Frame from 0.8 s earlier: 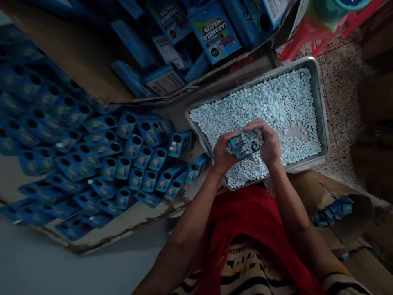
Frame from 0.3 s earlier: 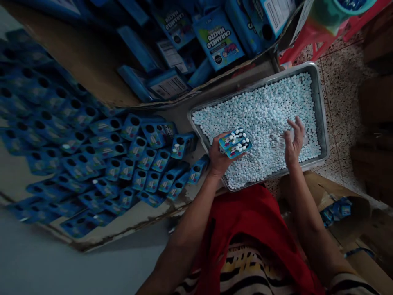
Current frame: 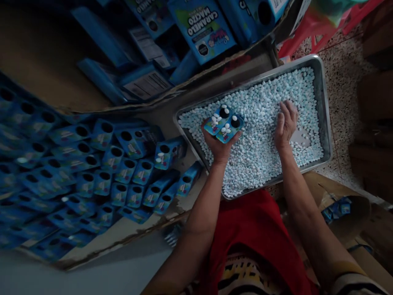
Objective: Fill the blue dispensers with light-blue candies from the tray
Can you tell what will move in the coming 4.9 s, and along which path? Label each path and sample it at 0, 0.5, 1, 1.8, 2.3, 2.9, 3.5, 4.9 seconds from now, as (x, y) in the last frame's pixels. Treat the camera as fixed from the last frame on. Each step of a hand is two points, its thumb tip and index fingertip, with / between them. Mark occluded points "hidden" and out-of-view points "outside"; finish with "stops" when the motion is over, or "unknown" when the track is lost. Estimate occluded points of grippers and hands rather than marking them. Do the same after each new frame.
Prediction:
bunch of blue candy dispensers: (223, 125) (264, 133) (237, 148) (239, 154) (232, 140) (230, 141) (237, 156) (127, 241)
handful of light-blue candies: hidden hidden (280, 151) hidden hidden (268, 144) (250, 137) hidden
left hand: (239, 133)/(213, 121) (275, 146)/(252, 124) (247, 161)/(229, 139) (248, 166)/(235, 143) (241, 154)/(222, 130) (243, 151)/(221, 131) (238, 166)/(236, 145) (127, 235)/(109, 258)
right hand: (280, 114)/(278, 102) (285, 124)/(277, 122) (296, 130)/(280, 138) (287, 161)/(255, 151) (247, 159)/(246, 148) (282, 126)/(272, 134) (261, 106)/(255, 126) (245, 147)/(242, 138)

